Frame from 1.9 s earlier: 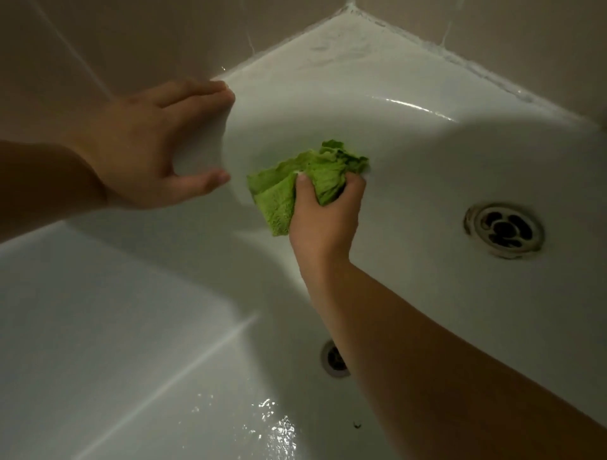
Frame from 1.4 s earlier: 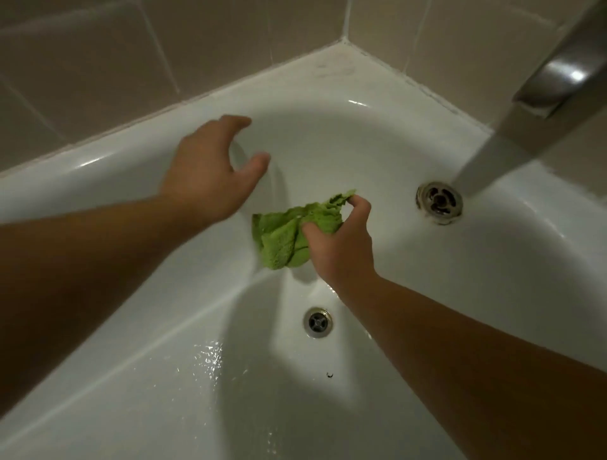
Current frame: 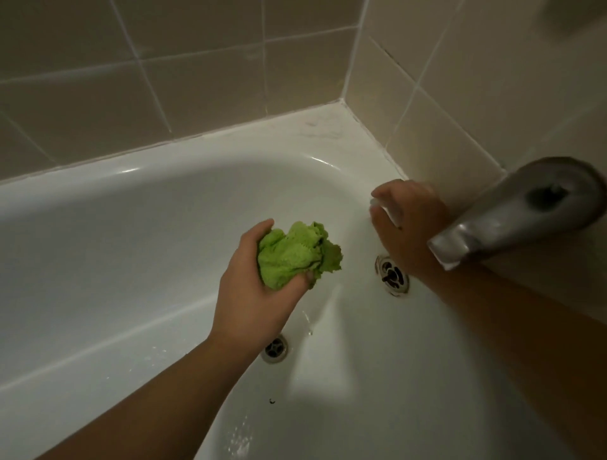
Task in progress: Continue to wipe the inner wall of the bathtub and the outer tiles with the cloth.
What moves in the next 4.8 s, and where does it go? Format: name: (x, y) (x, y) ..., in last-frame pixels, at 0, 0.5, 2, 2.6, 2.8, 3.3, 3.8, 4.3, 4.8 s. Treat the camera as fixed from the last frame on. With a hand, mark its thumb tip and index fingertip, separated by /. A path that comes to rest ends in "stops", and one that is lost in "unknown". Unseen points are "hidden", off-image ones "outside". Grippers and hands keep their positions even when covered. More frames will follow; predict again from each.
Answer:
green cleaning cloth: (297, 254) (320, 191) (336, 227) (319, 247) (323, 228) (314, 258) (324, 271) (339, 266) (352, 239)
left hand: (312, 278)/(278, 222) (327, 194)/(303, 186) (343, 221)/(326, 216) (323, 237)/(316, 240) (333, 226)/(309, 215) (318, 249)/(314, 255) (332, 267)/(318, 258) (347, 262)/(334, 255) (365, 245)/(335, 223)
right hand: (373, 203)/(374, 202) (369, 197)/(358, 171) (362, 204)/(356, 165) (357, 209)/(354, 160) (357, 207)/(353, 159) (357, 208)/(356, 158) (356, 208)/(353, 158) (358, 209)/(354, 156) (364, 217)/(363, 164)

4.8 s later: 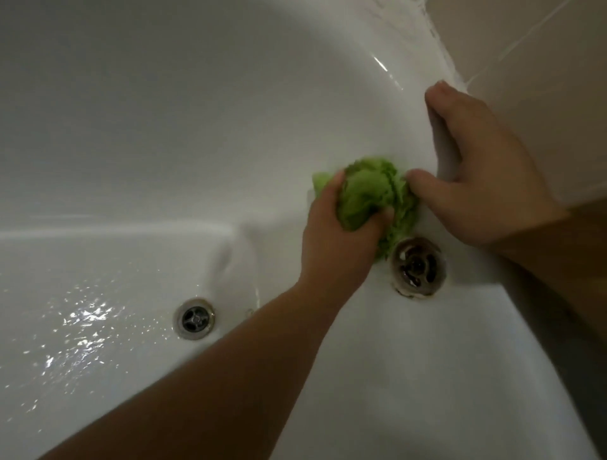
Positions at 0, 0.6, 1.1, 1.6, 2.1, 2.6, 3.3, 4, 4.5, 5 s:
green cleaning cloth: (371, 199) (357, 225) (380, 286) (363, 285) (347, 305) (307, 300) (378, 322) (428, 366) outside outside
left hand: (391, 211)/(351, 170) (374, 232)/(374, 203) (392, 305)/(363, 251) (376, 297)/(359, 259) (358, 313)/(349, 287) (316, 311)/(307, 282) (385, 325)/(378, 312) (446, 364)/(432, 359) outside outside
right hand: (410, 167)/(436, 88) (434, 227)/(456, 141) (437, 229)/(462, 147) (436, 231)/(465, 152) (442, 231)/(468, 152) (443, 230)/(458, 162) (473, 262)/(484, 190) (568, 402)/(546, 326) outside/(573, 379) outside/(575, 395)

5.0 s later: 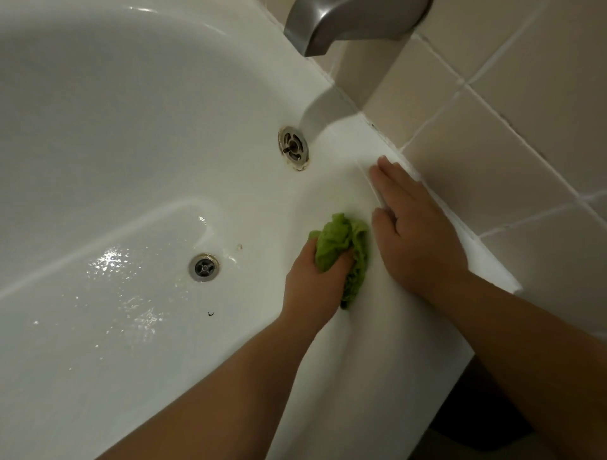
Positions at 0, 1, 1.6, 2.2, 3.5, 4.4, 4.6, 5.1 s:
green cleaning cloth: (341, 251) (285, 316) (316, 324) (260, 354) hidden hidden hidden hidden
left hand: (350, 248)/(346, 246) (290, 307)/(283, 315) (319, 321)/(314, 314) (271, 347)/(260, 345) unknown
right hand: (382, 207)/(376, 166) (375, 213)/(376, 161) (371, 228)/(379, 169) (370, 230)/(378, 171) unknown

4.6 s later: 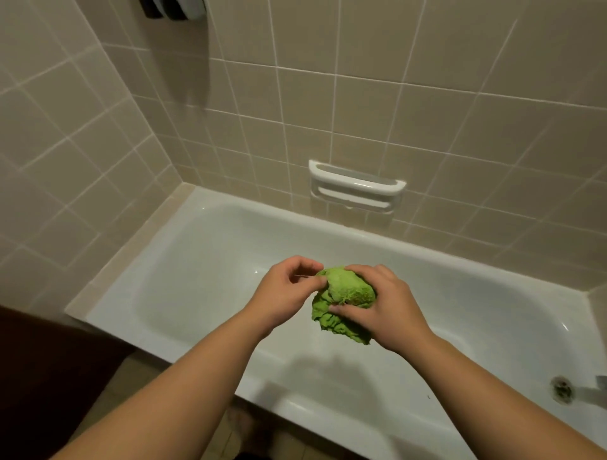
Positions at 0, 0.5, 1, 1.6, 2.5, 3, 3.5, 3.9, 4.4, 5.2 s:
green cleaning cloth: (343, 302) (282, 287) (219, 269) (162, 273) (178, 257) (212, 287) (231, 309) (239, 309) (259, 274) (253, 286)
left hand: (324, 280)/(323, 271) (238, 291)/(243, 289) (185, 278)/(190, 273) (150, 280)/(160, 259) (180, 259)/(182, 241) (215, 288)/(218, 280) (232, 326)/(241, 311) (237, 325)/(246, 310) (262, 286)/(267, 276) (233, 299)/(242, 279)
right hand: (330, 310)/(340, 271) (270, 291)/(287, 264) (208, 267)/(231, 249) (162, 259)/(179, 259) (190, 257)/(187, 255) (227, 292)/(227, 295) (255, 321)/(259, 322) (270, 326)/(277, 321) (275, 323)/(284, 318) (247, 296)/(249, 284)

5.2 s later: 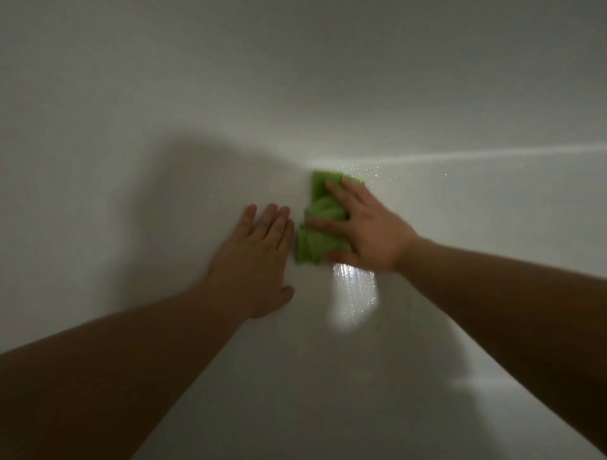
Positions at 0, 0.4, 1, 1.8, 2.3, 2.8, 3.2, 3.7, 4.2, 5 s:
green cleaning cloth: (327, 217) (340, 304) (361, 242) (387, 292) (422, 160) (421, 327) (453, 183) (462, 238) (469, 316) (497, 296)
left hand: (296, 280)/(291, 213) (299, 293)/(293, 215) (310, 306)/(308, 230) (333, 322)/(330, 243) (349, 336)/(347, 239) (361, 337)/(363, 235) (375, 336)/(375, 232) (387, 336)/(385, 228) (400, 337)/(394, 228) (436, 334)/(418, 224)
right hand: (326, 253)/(311, 217) (343, 335)/(325, 306) (356, 270)/(346, 241) (386, 321)/(371, 292) (413, 180)/(413, 147) (432, 356)/(407, 326) (444, 205)/(442, 175) (467, 258)/(448, 228) (472, 351)/(447, 319) (493, 327)/(477, 293)

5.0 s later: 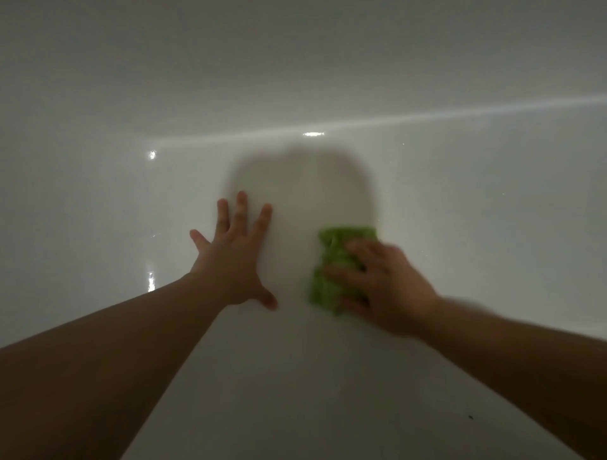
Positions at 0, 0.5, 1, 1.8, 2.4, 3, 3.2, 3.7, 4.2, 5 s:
green cleaning cloth: (342, 268) (377, 130) (381, 323) (413, 329) (436, 182) (461, 143) (467, 140) (477, 249) (503, 257) (541, 221)
left hand: (282, 310)/(265, 200) (302, 296)/(285, 193) (334, 320)/(319, 235) (357, 320)/(330, 221) (384, 297)/(358, 201) (400, 290)/(367, 199) (409, 281)/(374, 191) (427, 272)/(391, 193) (443, 264)/(409, 194) (487, 265)/(464, 206)
right hand: (334, 299)/(326, 267) (365, 152)/(366, 116) (386, 357)/(366, 325) (421, 363)/(398, 329) (425, 205)/(418, 173) (453, 166)/(446, 128) (453, 165)/(455, 131) (491, 269)/(465, 239) (509, 281)/(485, 253) (544, 246)/(517, 214)

